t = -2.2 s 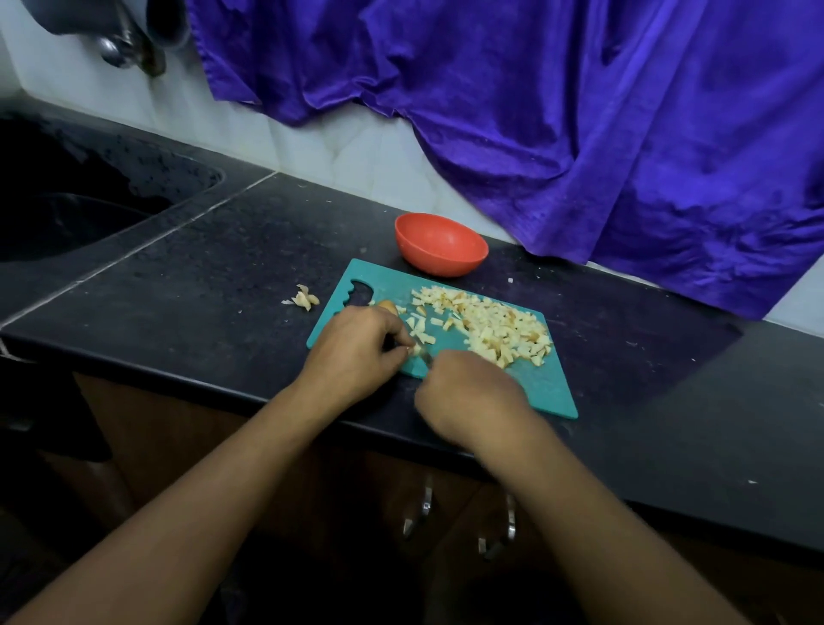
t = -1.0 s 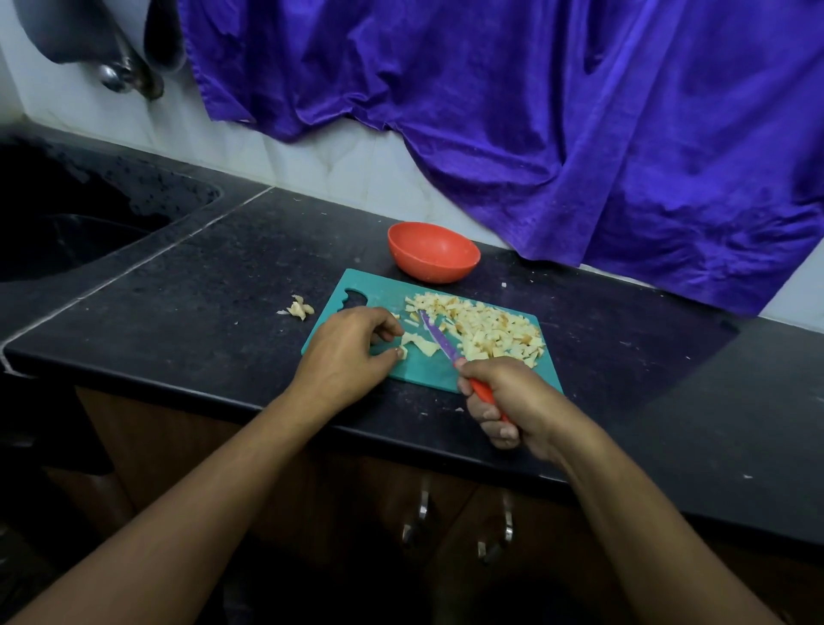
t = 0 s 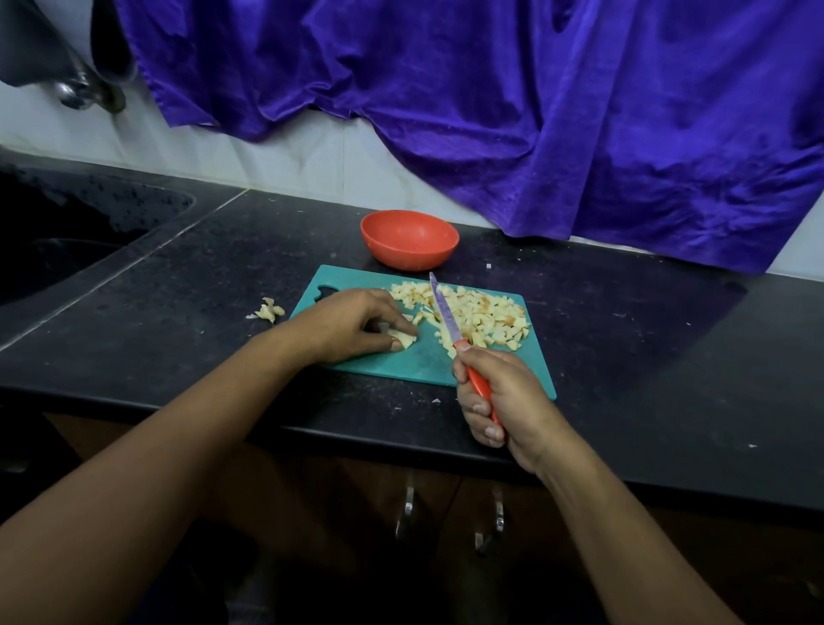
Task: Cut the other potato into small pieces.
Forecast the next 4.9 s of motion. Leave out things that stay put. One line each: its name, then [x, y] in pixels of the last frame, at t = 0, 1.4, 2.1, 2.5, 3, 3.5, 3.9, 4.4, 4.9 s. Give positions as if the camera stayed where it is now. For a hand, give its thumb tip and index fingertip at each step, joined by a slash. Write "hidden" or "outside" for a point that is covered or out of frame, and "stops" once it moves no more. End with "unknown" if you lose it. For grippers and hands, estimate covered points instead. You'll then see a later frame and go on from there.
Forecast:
small knife with orange handle: [461, 345] [417, 333] [423, 340] [428, 345] [418, 337] [428, 360] [411, 337] [406, 337] [441, 359]
pale potato slices: [402, 338] [406, 341] [403, 339] [409, 340] [408, 340] [407, 340] [407, 341] [405, 342] [384, 345]
left hand: [399, 347]/[419, 332] [400, 334]/[399, 334] [403, 335]/[397, 330] [402, 337]/[403, 328] [398, 333]/[398, 330] [398, 334]/[398, 333] [395, 334]/[399, 333] [394, 336]/[396, 336] [388, 320]/[392, 314]
right hand: [458, 343]/[458, 377] [428, 337]/[438, 361] [429, 346]/[440, 358] [433, 354]/[442, 371] [430, 346]/[437, 357] [423, 378]/[435, 386] [425, 352]/[432, 364] [414, 352]/[424, 363] [442, 360]/[447, 393]

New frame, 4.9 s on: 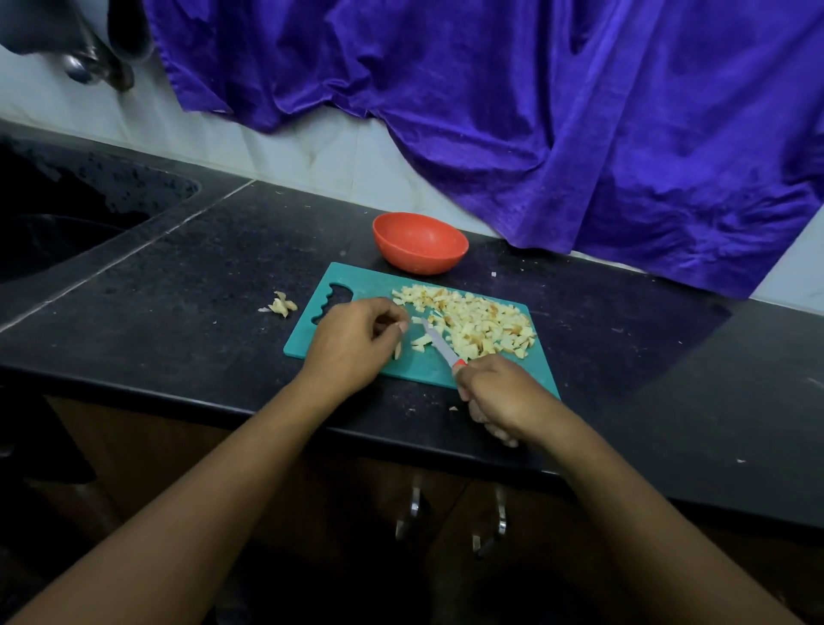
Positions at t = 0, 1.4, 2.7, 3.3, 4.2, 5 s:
small knife with orange handle: [456, 363] [443, 355] [429, 370] [413, 379] [487, 352] [474, 345]
potato chunk with brown skin: [365, 307] [365, 307] [365, 307] [365, 307] [369, 311] [382, 321]
left hand: [404, 322]/[408, 316] [405, 341]/[398, 338] [401, 338]/[398, 334] [351, 307]/[372, 295] [359, 308]/[376, 300] [387, 321]/[377, 308]
right hand: [456, 365]/[460, 397] [437, 358]/[447, 388] [429, 376]/[437, 405] [411, 381]/[433, 406] [483, 356]/[501, 377] [472, 346]/[488, 380]

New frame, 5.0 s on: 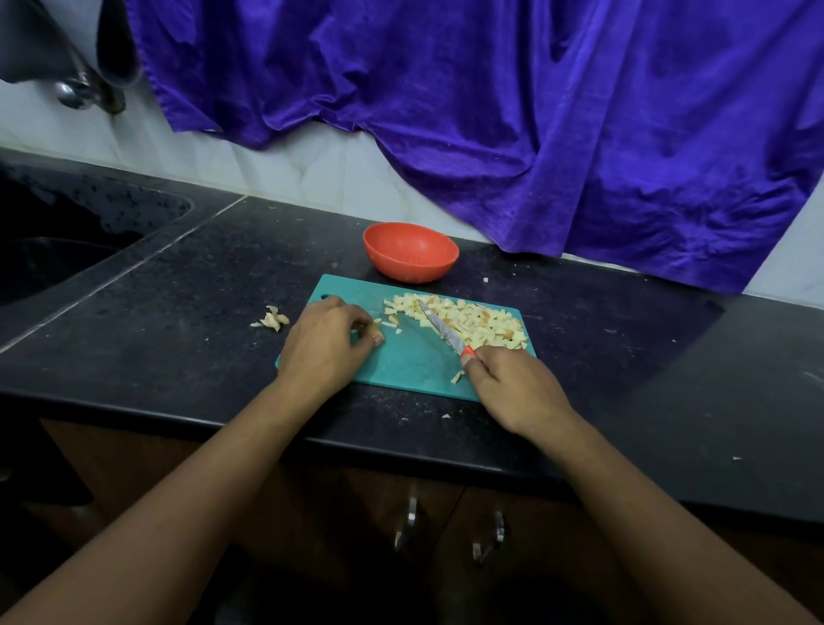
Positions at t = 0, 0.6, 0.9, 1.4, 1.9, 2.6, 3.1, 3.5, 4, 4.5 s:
small knife with orange handle: [465, 352] [465, 352] [443, 360] [415, 363] [418, 362] [426, 364] [430, 362] [435, 356] [437, 357] [421, 350]
potato chunk with brown skin: [373, 331] [394, 359] [395, 361] [397, 363] [396, 364] [398, 368] [394, 365] [390, 353] [395, 361] [401, 365]
left hand: [378, 331]/[368, 318] [404, 358]/[394, 349] [404, 362]/[393, 353] [398, 365]/[390, 363] [400, 366]/[392, 363] [407, 385]/[400, 356] [402, 366]/[387, 360] [381, 350]/[407, 334] [404, 356]/[392, 344] [406, 366]/[389, 364]
right hand: [463, 353]/[480, 386] [462, 354]/[474, 389] [443, 359]/[453, 392] [414, 377]/[424, 384] [417, 377]/[430, 389] [423, 369]/[436, 390] [429, 360]/[445, 388] stops

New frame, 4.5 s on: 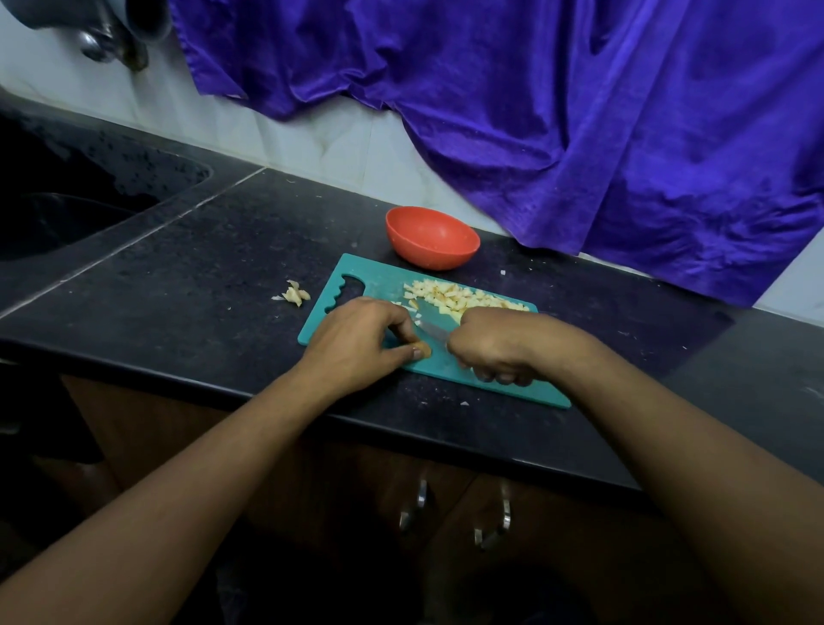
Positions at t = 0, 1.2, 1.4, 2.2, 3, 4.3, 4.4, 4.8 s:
small knife with orange handle: [445, 336] [435, 336] [430, 344] [440, 368] [425, 337] hidden hidden [426, 366]
left hand: [427, 351]/[411, 348] [419, 343]/[414, 340] [415, 342]/[412, 340] [414, 343]/[408, 343] [409, 343]/[409, 345] stops
right hand: [459, 344]/[467, 371] [444, 342]/[457, 366] [429, 365]/[439, 381] [428, 388]/[439, 396] [441, 344]/[451, 369] [428, 344]/[446, 372] [421, 363]/[429, 376] [420, 402]/[428, 393]

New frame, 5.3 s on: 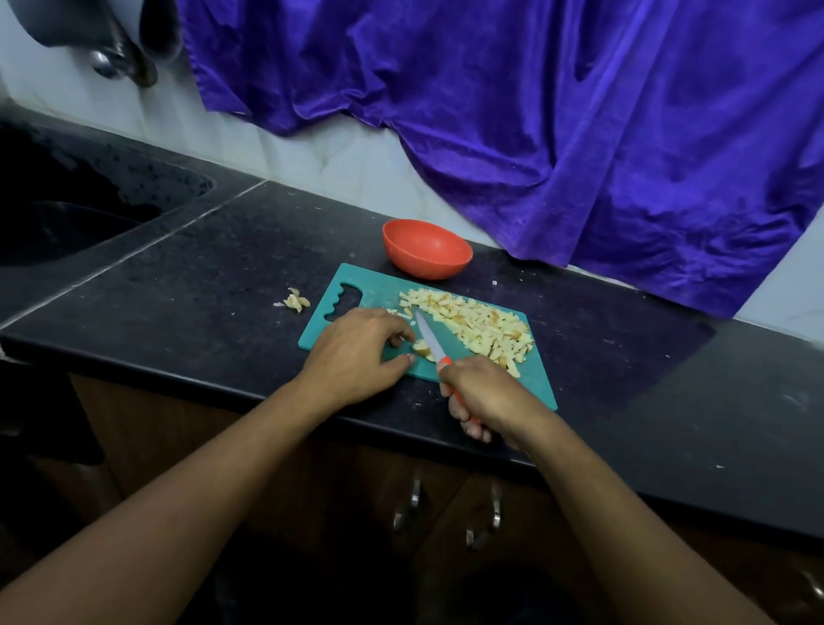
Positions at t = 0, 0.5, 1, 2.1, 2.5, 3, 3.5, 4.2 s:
small knife with orange handle: [443, 361] [443, 361] [463, 356] [442, 350] [436, 350] [437, 351] [434, 355] [435, 371]
right hand: [441, 359]/[441, 389] [439, 361]/[440, 393] [456, 355]/[465, 383] [443, 353]/[452, 380] [442, 354]/[450, 374] [440, 357]/[447, 378] [431, 361]/[443, 378] [429, 392]/[440, 391]

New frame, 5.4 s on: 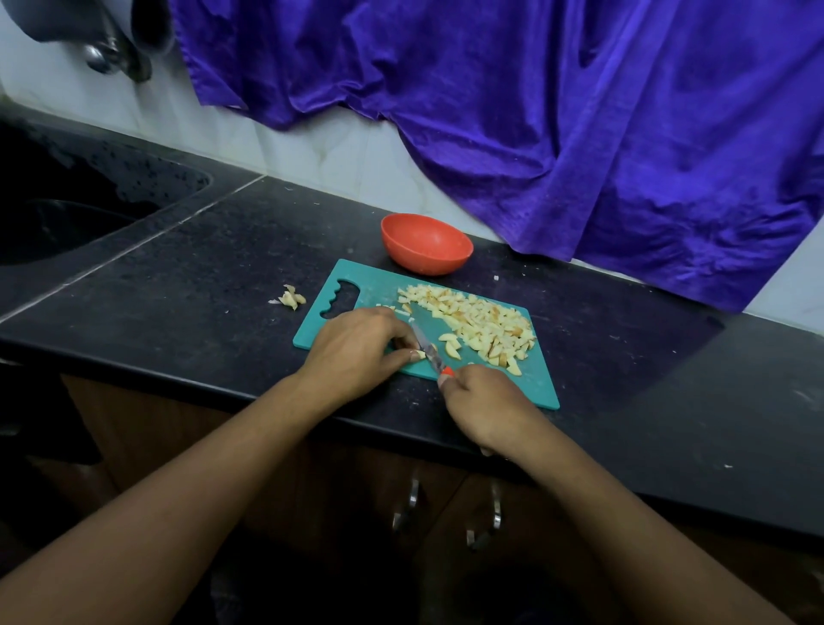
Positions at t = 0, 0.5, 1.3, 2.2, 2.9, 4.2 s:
small knife with orange handle: [443, 370] [443, 370] [433, 338] [423, 358] [437, 350] [511, 348]
potato chunk with brown skin: [417, 354] [417, 365] [414, 349] [407, 348] [408, 347] [452, 345]
left hand: [421, 350]/[418, 339] [413, 339]/[409, 338] [414, 347]/[410, 345] [408, 347]/[408, 347] [407, 346]/[406, 345] [457, 350]/[456, 344]
right hand: [436, 369]/[443, 400] [436, 370]/[442, 395] [440, 341]/[455, 363] [419, 381]/[429, 384] [437, 354]/[445, 374] [508, 347]/[501, 378]

